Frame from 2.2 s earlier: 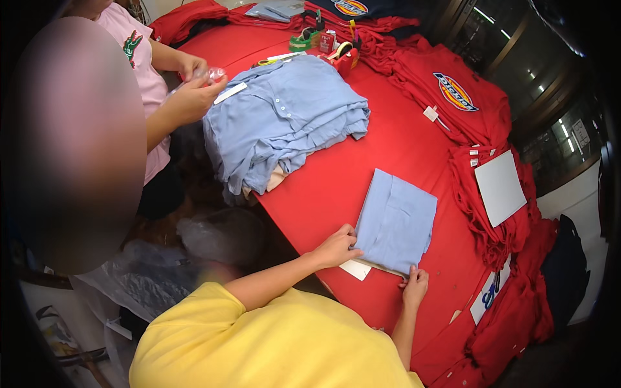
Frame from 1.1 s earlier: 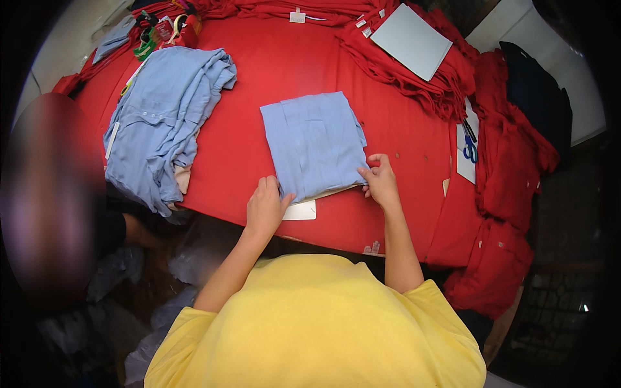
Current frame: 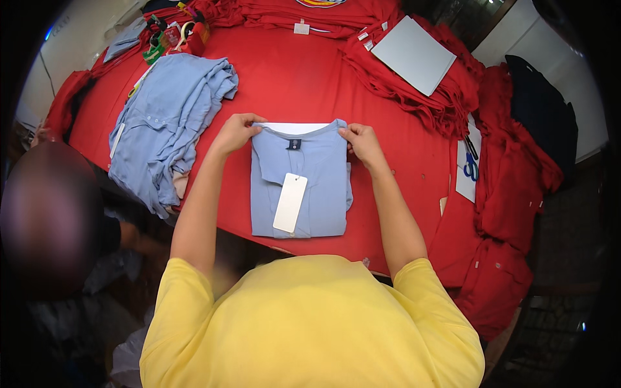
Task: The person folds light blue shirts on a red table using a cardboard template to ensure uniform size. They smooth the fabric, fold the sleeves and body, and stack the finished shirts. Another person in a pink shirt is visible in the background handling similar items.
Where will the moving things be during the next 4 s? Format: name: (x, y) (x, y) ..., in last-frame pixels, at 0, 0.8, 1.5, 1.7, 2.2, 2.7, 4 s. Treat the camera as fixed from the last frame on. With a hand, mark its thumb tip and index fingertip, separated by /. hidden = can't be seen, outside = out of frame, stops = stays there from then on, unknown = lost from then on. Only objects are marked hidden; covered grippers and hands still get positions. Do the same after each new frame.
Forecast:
light blue shirt with hang tag: (300, 181) (302, 181) (304, 181) (305, 181) (299, 182) (254, 161) (101, 126)
left hand: (260, 131)/(263, 122) (268, 178)/(259, 163) (301, 189)/(291, 169) (302, 185)/(294, 164) (262, 145)/(258, 146) (228, 113)/(229, 95) (141, 136)/(137, 129)
right hand: (338, 130)/(340, 136) (342, 186)/(355, 165) (339, 188)/(356, 158) (338, 188)/(352, 160) (346, 137)/(350, 126) (314, 126)/(312, 121) (150, 72)/(154, 67)

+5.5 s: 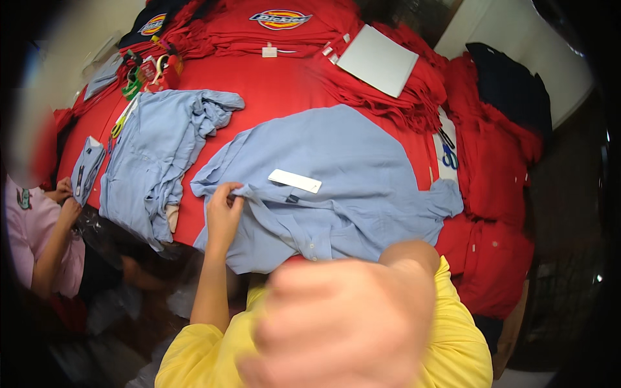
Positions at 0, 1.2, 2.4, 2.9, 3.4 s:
light blue shirt with hang tag: (325, 184) (290, 186) (328, 201) (325, 194) (336, 177)
left hand: (239, 197)/(240, 189) (113, 97)/(119, 78) (201, 220)/(198, 219) (265, 123)/(259, 129) (251, 61)/(255, 60)
right hand: (297, 358)/(254, 357) (469, 115)/(463, 109) (441, 209)/(445, 203) (404, 145)/(406, 136) (434, 127)/(437, 127)

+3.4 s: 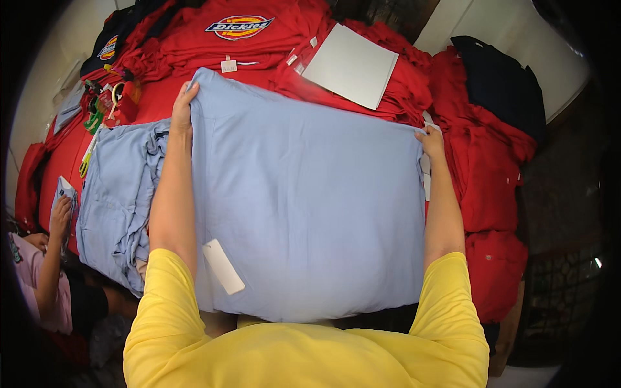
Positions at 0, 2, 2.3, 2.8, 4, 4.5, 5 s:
light blue shirt with hang tag: (309, 204) (296, 222) (290, 219) (297, 212) stops
left hand: (200, 85)/(206, 82) (179, 262)/(172, 264) (165, 258)/(156, 248) (189, 169)/(182, 163) (209, 150)/(211, 139) (209, 152)/(207, 136) (226, 213)/(209, 194)
right hand: (416, 134)/(420, 134) (389, 237)/(398, 221) (388, 235)/(397, 219) (408, 245)/(420, 232) (387, 178)/(388, 168) (365, 121)/(373, 104) (342, 96)/(341, 86)

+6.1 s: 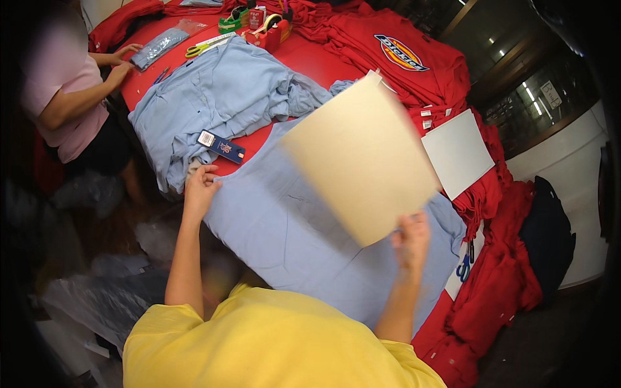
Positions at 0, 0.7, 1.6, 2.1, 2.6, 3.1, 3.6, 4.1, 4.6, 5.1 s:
light blue shirt with hang tag: (315, 247) (357, 226) (357, 226) (357, 226) (357, 226) (347, 220) (334, 244) (338, 252) (339, 255) (333, 253)
cardboard folding sheet: (361, 160) (287, 193) (287, 190) (286, 191) (286, 192) (278, 197) (244, 170) (272, 209) stops
left hand: (220, 185)/(215, 169) (266, 202)/(266, 186) (292, 208)/(287, 179) (284, 204)/(275, 171) (282, 206)/(270, 170) (281, 206)/(268, 172) (261, 188)/(267, 162) (264, 186)/(274, 178) (266, 196)/(280, 178) (261, 207)/(276, 181)
right hand: (404, 214)/(407, 207) (329, 221)/(348, 204) (341, 199)/(350, 188) (333, 196)/(344, 182) (346, 172)/(357, 160) (342, 174)/(329, 166) (278, 193)/(269, 176) (441, 254)/(445, 247) (421, 309)/(432, 301) (409, 274)/(428, 272)

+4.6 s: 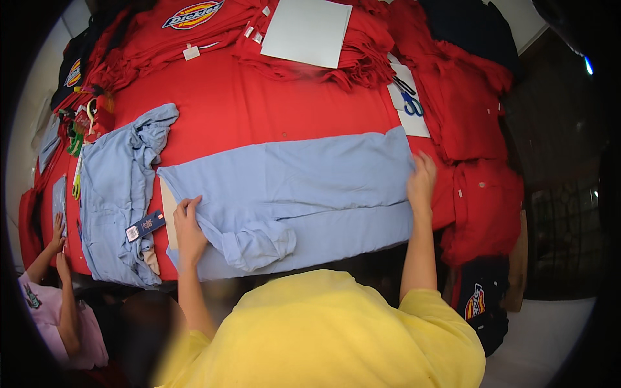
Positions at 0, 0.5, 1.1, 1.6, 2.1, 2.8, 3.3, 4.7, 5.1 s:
light blue shirt with hang tag: (296, 199) (290, 202) (284, 207) (285, 207) (288, 205) (279, 205) (250, 197) (300, 186) (278, 190)
left hand: (204, 220)/(197, 198) (210, 230)/(196, 203) (211, 225)/(198, 190) (215, 225)/(198, 189) (213, 224)/(200, 191) (185, 197)/(191, 185) (161, 186)/(182, 181) (177, 186)/(166, 188) (184, 188)/(173, 183)
right hand: (409, 171)/(411, 156) (367, 155)/(381, 138) (332, 192)/(336, 178) (320, 196)/(323, 178) (340, 162)/(349, 150) (261, 275)/(270, 266) (269, 147)/(237, 153) (386, 158)/(396, 141) (318, 113)/(317, 103)

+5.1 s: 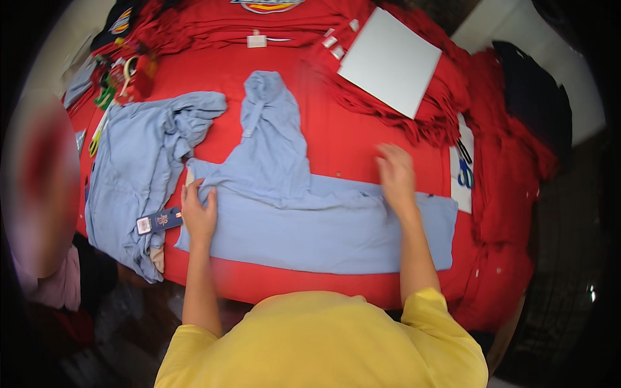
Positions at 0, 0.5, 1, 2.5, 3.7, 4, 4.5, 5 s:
light blue shirt with hang tag: (312, 225) (288, 219) (317, 226) (329, 224) (297, 227) (299, 219) (300, 221) (294, 222)
left hand: (212, 191)/(201, 181) (212, 204)/(204, 179) (206, 207)/(215, 193) (349, 240)/(362, 214) (320, 224)/(323, 203) (375, 266)/(390, 251) (358, 267)/(386, 257) (327, 244)/(325, 235)
right hand: (380, 161)/(381, 149) (261, 83)/(262, 74) (368, 251)/(352, 253) (437, 250)/(452, 247) (393, 234)/(397, 226) (394, 230)/(394, 226) (400, 187)/(397, 191) (387, 223)/(395, 218)

